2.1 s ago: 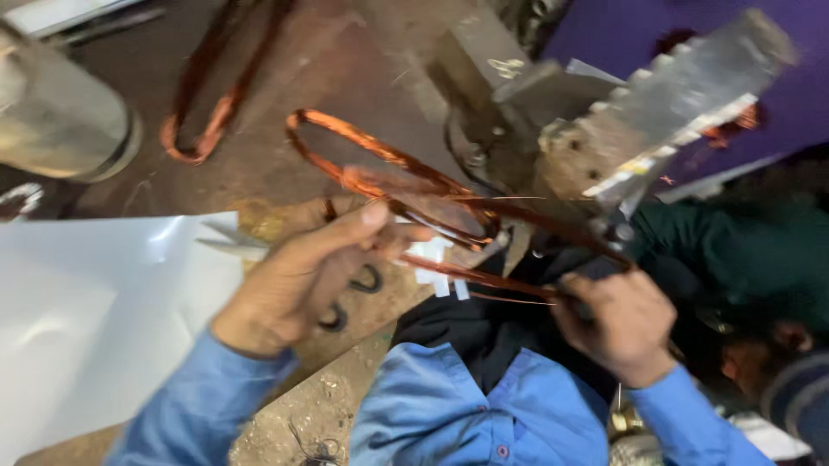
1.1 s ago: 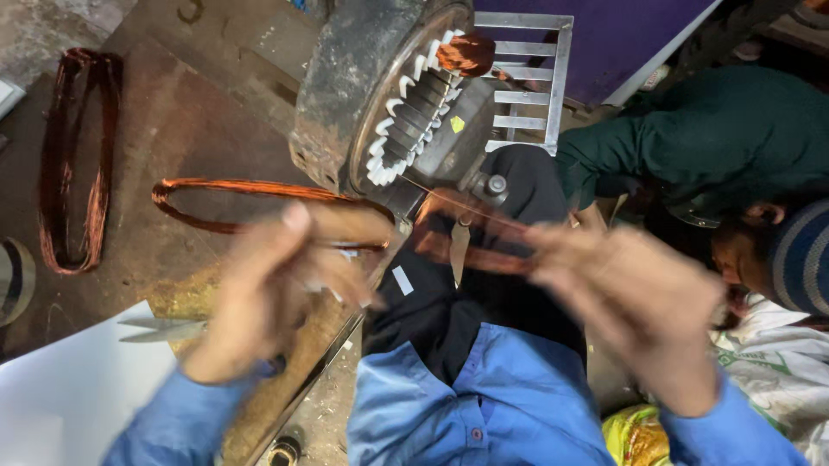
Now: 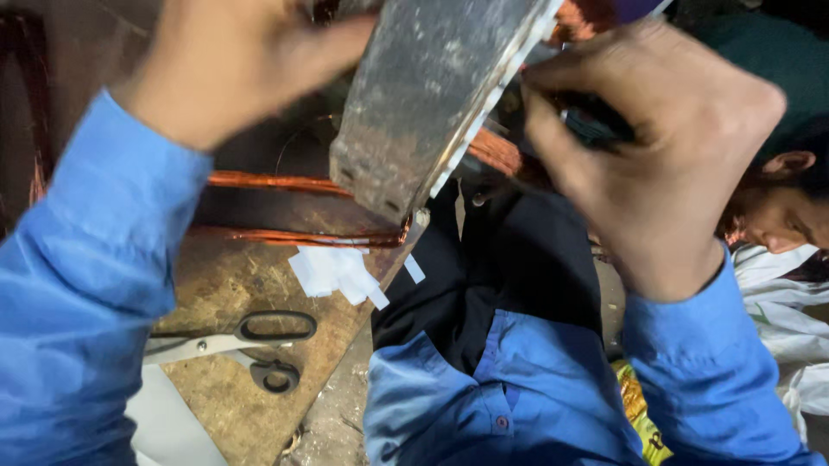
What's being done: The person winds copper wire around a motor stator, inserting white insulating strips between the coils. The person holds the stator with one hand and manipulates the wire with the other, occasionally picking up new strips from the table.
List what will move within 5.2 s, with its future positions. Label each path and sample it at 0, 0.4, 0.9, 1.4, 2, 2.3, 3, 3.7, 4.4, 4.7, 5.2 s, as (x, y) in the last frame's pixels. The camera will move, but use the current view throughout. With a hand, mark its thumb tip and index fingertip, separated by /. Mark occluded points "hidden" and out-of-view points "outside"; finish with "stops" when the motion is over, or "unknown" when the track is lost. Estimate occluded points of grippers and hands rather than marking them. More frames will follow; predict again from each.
copper wire coil: (512, 136) (513, 138) (529, 102) (516, 119) (605, 158) stops
white insulating strip: (414, 268) (414, 268) (414, 268) (414, 268) (414, 268) (403, 265) (463, 325) (464, 122) hidden hidden hidden
right hand: (542, 116)/(571, 100) (515, 133)/(561, 124) (515, 116)/(540, 103) (512, 151)/(522, 145) (452, 266)/(461, 256) (407, 280)/(410, 263) (487, 339)/(490, 323) (480, 146)/(508, 115) (673, 36)/outside (600, 84)/(625, 26) (389, 333)/(374, 318)

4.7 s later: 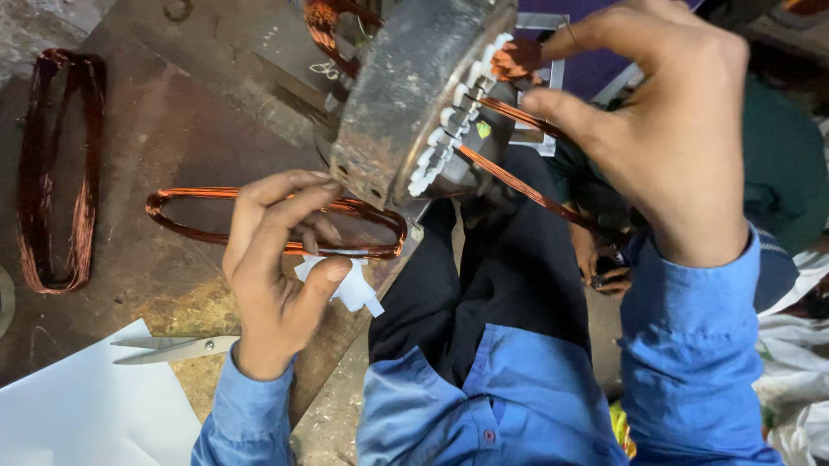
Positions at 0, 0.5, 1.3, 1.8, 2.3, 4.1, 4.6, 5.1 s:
copper wire coil: (538, 155) (538, 155) (538, 155) (538, 155) (538, 155) (571, 151) (559, 146) (566, 176)
white insulating strip: (373, 306) (373, 306) (452, 317) (508, 220) (514, 102) hidden hidden hidden
left hand: (351, 260)/(328, 193) (286, 299)/(290, 278) (445, 342)/(440, 322) (374, 238)/(371, 240) (396, 71)/(386, 41) (345, 78)/(344, 45) (363, 120)/(343, 70) unknown
right hand: (556, 111)/(568, 67) (384, 330)/(370, 313) (454, 329)/(457, 309) (519, 241)/(540, 236) (549, 146)/(550, 132) (521, 222)/(535, 191) (522, 208)/(523, 193) (591, 293)/(607, 256)

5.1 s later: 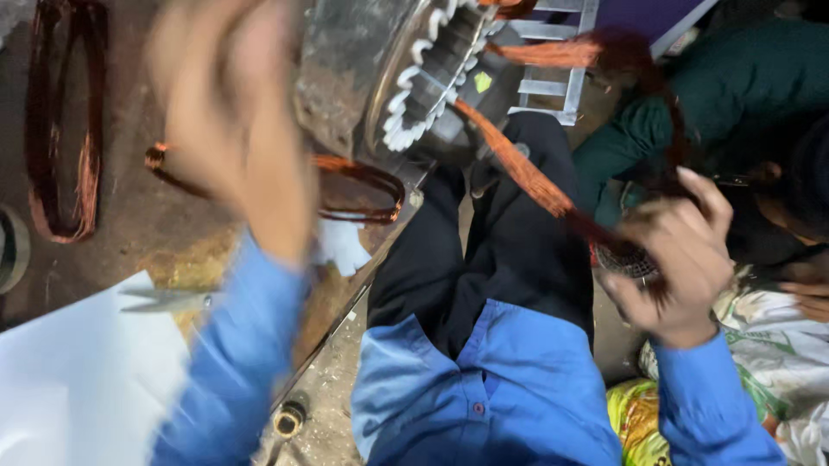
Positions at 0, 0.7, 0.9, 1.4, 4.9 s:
copper wire coil: (583, 142) (526, 158) (548, 181) (527, 182) (509, 91)
right hand: (596, 270)/(619, 232) (618, 154)/(549, 167) (596, 200)/(561, 155) (562, 193)/(547, 166) (511, 108)/(544, 87)

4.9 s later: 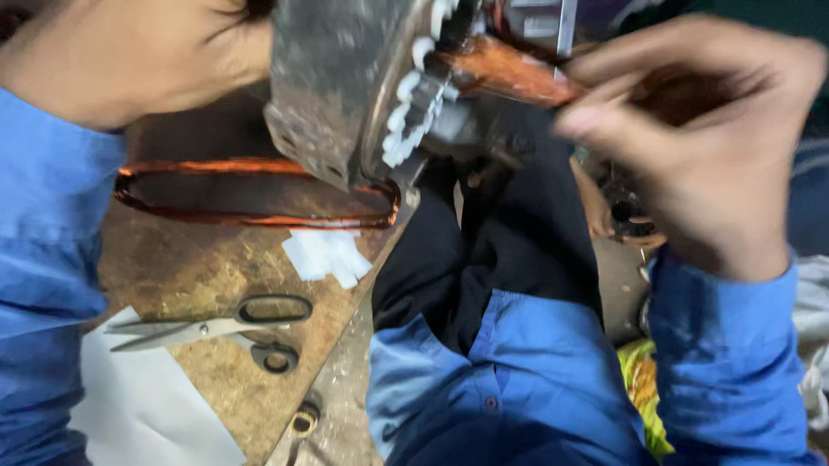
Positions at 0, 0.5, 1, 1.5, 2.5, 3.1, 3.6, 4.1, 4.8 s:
copper wire coil: (512, 71) (485, 86) (490, 100) (498, 102) (531, 87) (522, 112) (482, 84) (506, 91) (495, 92)
left hand: (317, 56)/(320, 15) (352, 74)/(370, 36) (316, 63)/(343, 16) (324, 82)/(340, 27) (317, 6)/(289, 2) unknown
right hand: (524, 95)/(557, 64) (461, 111)/(479, 92) (459, 134)/(474, 111) (452, 134)/(470, 113) (522, 151)/(516, 121) (550, 86)/(535, 48) (496, 118)/(498, 87) (582, 84)/(606, 72) (566, 97)/(564, 86)

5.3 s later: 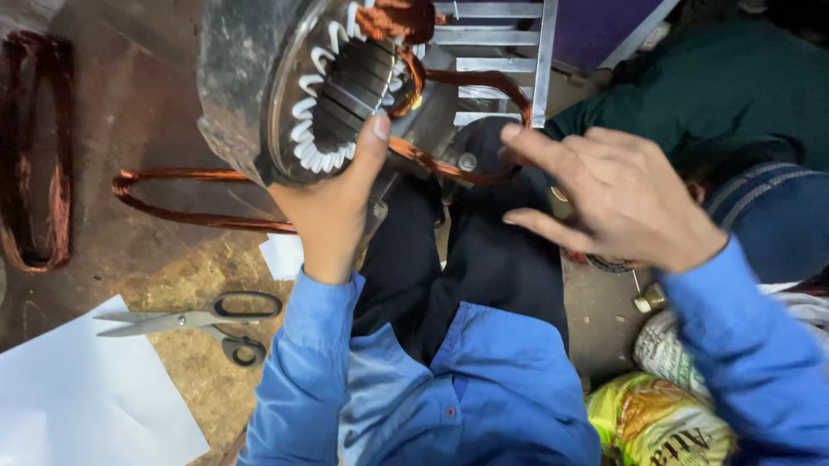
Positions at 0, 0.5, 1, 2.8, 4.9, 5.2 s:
copper wire coil: (464, 123) (444, 121) (421, 112) (406, 104) (395, 112) (371, 102)
left hand: (381, 120)/(337, 87) (381, 115)/(329, 88) (341, 179)/(270, 127) (320, 45)/(295, 34) (294, 48)/(295, 32) (317, 14)/outside
right hand: (518, 223)/(519, 141) (552, 239)/(540, 197) (448, 124)/(469, 94) (417, 96)/(486, 82) (451, 80)/(454, 83) (433, 68)/(425, 63)

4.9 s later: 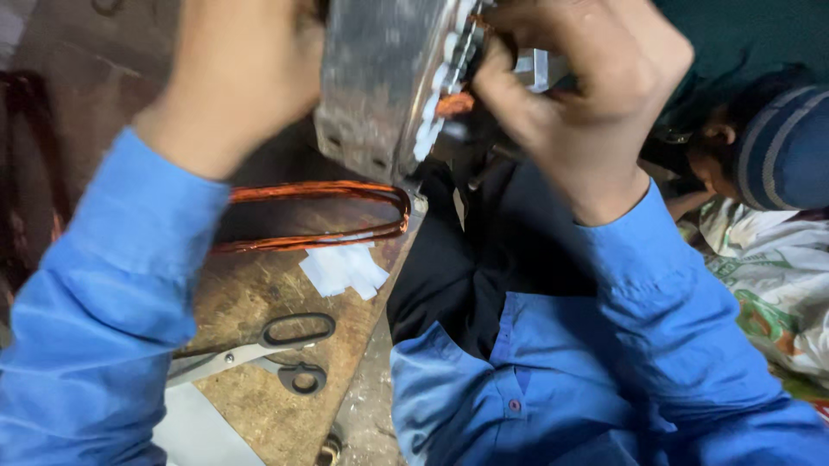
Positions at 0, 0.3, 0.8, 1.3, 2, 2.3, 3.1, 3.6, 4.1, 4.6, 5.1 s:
copper wire coil: (466, 84) (467, 66) (470, 77) (453, 83) stops
white insulating strip: hidden hidden hidden hidden (461, 271) (511, 282) (503, 5) (500, 11) (497, 16) hidden hidden
left hand: (327, 35)/(327, 16) outside (362, 21)/outside (211, 258)/(197, 251) (469, 281)/(460, 274) (491, 293)/(466, 273) (450, 19)/outside (454, 16)/outside (439, 13)/outside outside (349, 8)/outside
right hand: (518, 43)/(530, 43) (512, 27)/(513, 20) (494, 26)/(504, 22) (405, 289)/(394, 260) (477, 281)/(474, 255) (499, 288)/(501, 266) (503, 37)/(515, 32) (506, 34)/(521, 29) (504, 19)/(520, 18) (486, 24)/(499, 26) (490, 44)/(496, 43)

